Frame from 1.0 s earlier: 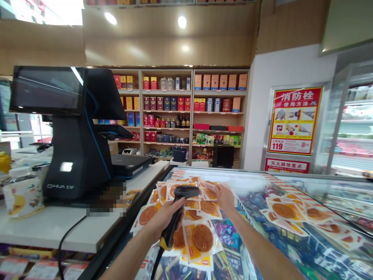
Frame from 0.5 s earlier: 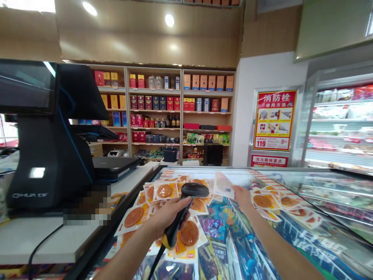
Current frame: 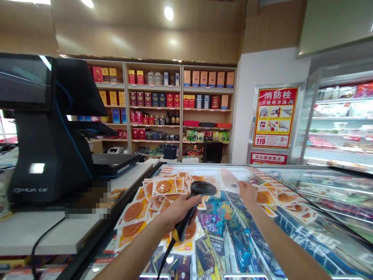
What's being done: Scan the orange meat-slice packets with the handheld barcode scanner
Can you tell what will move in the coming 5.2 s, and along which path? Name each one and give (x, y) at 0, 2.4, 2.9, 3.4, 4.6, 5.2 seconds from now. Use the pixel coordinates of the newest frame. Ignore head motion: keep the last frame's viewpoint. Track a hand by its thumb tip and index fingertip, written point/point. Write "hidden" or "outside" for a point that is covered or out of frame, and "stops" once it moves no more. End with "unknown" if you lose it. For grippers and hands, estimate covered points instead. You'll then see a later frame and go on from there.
black and yellow barcode scanner: (191, 205) (191, 211) (177, 206) (162, 211) (178, 208) (185, 207)
orange meat-slice packet: (230, 181) (223, 181) (251, 176) (252, 194) (258, 194) (258, 194)
left hand: (199, 195)/(197, 205) (201, 202)/(197, 211) (184, 195)/(182, 205) (168, 199)/(167, 208) (183, 197)/(182, 207) (192, 197)/(190, 207)
right hand: (240, 181)/(239, 183) (233, 177)/(228, 179) (254, 177)/(251, 176) (249, 197)/(245, 193) (222, 187)/(219, 184) (224, 184)/(220, 180)

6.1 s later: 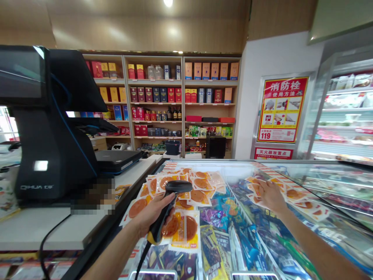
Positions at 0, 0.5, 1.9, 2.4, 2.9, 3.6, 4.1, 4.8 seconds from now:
black and yellow barcode scanner: (168, 205) (159, 208) (182, 200) (170, 202) (167, 205) (169, 208) (179, 203) (170, 205)
orange meat-slice packet: hidden (210, 183) hidden (263, 183) (273, 188) (273, 188) (273, 188) hidden
orange meat-slice packet: hidden hidden hidden hidden hidden (214, 182) (220, 181) (245, 185)
left hand: (174, 193)/(174, 202) (165, 195)/(165, 207) (188, 188)/(186, 201) (177, 190)/(175, 202) (172, 193)/(172, 203) (175, 196)/(174, 204) (185, 191)/(184, 203) (176, 194)/(175, 204)
right hand: (256, 192)/(255, 187) (213, 188)/(213, 179) unknown

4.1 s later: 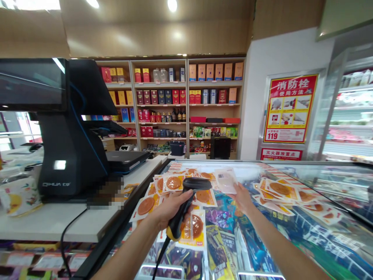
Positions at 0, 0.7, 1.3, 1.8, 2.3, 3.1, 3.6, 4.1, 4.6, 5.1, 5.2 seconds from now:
black and yellow barcode scanner: (186, 201) (178, 203) (168, 208) (176, 206) (186, 201) (180, 204) (170, 209) (169, 208) (184, 203) stops
orange meat-slice packet: (226, 181) (251, 186) (274, 190) (274, 190) (274, 190) hidden hidden hidden hidden hidden hidden
orange meat-slice packet: hidden (205, 196) (200, 196) (221, 185) (226, 181) (291, 200) (308, 235) stops
orange meat-slice packet: hidden hidden hidden hidden hidden hidden hidden (219, 187) (224, 185) (257, 179) (261, 181)
left hand: (192, 190)/(191, 202) (183, 192)/(182, 202) (174, 197)/(172, 207) (181, 195)/(179, 204) (192, 190)/(190, 203) (187, 193)/(185, 204) (176, 197)/(175, 208) (176, 196)/(175, 207) (190, 191)/(189, 203) stops

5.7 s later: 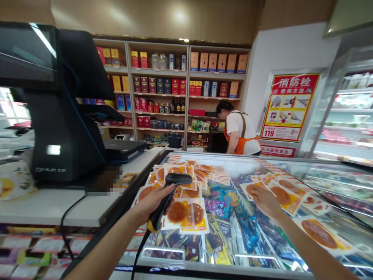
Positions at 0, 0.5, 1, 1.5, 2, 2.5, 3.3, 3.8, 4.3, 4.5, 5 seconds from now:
black and yellow barcode scanner: (167, 197) (145, 196) (157, 192) (188, 192) (182, 193) (181, 194) (175, 192) (186, 192) (190, 192) (187, 193) (185, 194)
orange meat-slice packet: hidden (178, 174) (198, 167) (224, 174) (272, 178) hidden hidden hidden hidden hidden hidden
orange meat-slice packet: hidden hidden hidden hidden hidden hidden (219, 174) (233, 173) (233, 174) (263, 177) hidden
left hand: (174, 184)/(174, 195) (152, 184)/(151, 196) (162, 181)/(163, 193) (193, 180)/(192, 192) (189, 181)/(187, 192) (187, 181)/(185, 192) (180, 181)/(179, 191) (190, 181)/(188, 192) (195, 181)/(194, 191) (194, 181)/(191, 191) (190, 183)/(188, 193)
right hand: (254, 195)/(248, 191) (183, 184)/(183, 170) (203, 167)/(199, 166) (232, 174)/(227, 170) (273, 181)/(266, 173) (240, 191)/(237, 185) (219, 173)/(224, 170) (239, 177)/(240, 176) (240, 178)/(239, 175) (262, 183)/(256, 176) (246, 192)/(243, 186)

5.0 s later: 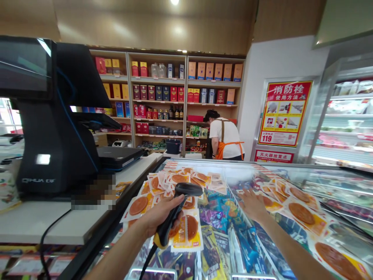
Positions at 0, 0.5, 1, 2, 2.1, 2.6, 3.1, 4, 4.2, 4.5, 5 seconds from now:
black and yellow barcode scanner: (177, 208) (170, 211) (174, 213) (177, 219) (178, 219) (173, 215) (183, 211) (185, 192) (186, 189) (186, 195) (187, 200)
orange meat-slice packet: hidden (218, 182) (223, 175) (207, 190) (206, 189) (215, 186) (214, 195) (254, 197) (258, 196) stops
left hand: (182, 195)/(180, 206) (177, 197)/(175, 209) (180, 199)/(180, 212) (183, 205)/(186, 218) (184, 205)/(186, 218) (182, 202)/(182, 215) (189, 197)/(190, 211) (188, 181)/(189, 191) (189, 180)/(190, 189) (188, 187)/(191, 196) (190, 188)/(193, 198)
right hand: (245, 202)/(241, 196) (221, 177)/(225, 184) (231, 177)/(230, 179) (218, 189)/(219, 192) (218, 189)/(219, 191) (225, 186)/(225, 188) (222, 187)/(221, 188) (254, 195)/(252, 194) (254, 199)/(253, 197) (223, 184)/(227, 187) (229, 181)/(228, 182)

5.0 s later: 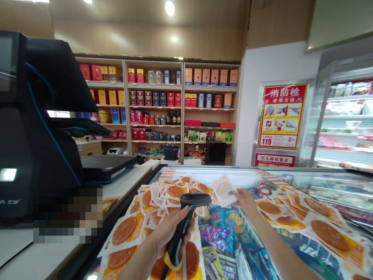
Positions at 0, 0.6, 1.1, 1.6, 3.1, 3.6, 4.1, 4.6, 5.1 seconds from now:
black and yellow barcode scanner: (184, 222) (187, 226) (179, 216) (181, 218) (182, 220) (179, 217) (174, 215) (180, 220) (179, 218)
orange meat-slice packet: (224, 191) (217, 189) (272, 188) (270, 200) hidden hidden hidden hidden hidden
orange meat-slice packet: hidden hidden (221, 199) (221, 199) (244, 186) (268, 199) (275, 200) stops
orange meat-slice packet: hidden hidden hidden hidden hidden hidden (203, 191) (224, 187) (226, 185)
left hand: (187, 206)/(192, 218) (192, 210)/(195, 224) (184, 201)/(185, 212) (187, 203)/(186, 218) (189, 205)/(190, 218) (184, 202)/(183, 215) (181, 200)/(180, 211) (185, 204)/(186, 219) (183, 202)/(185, 214)
right hand: (233, 192)/(232, 193) (226, 192)/(224, 194) (270, 193)/(267, 190) (240, 196)/(243, 198) (254, 188)/(251, 183) (261, 199)/(258, 197) (209, 200)/(204, 188) (234, 190)/(229, 187) (238, 189)/(233, 187)

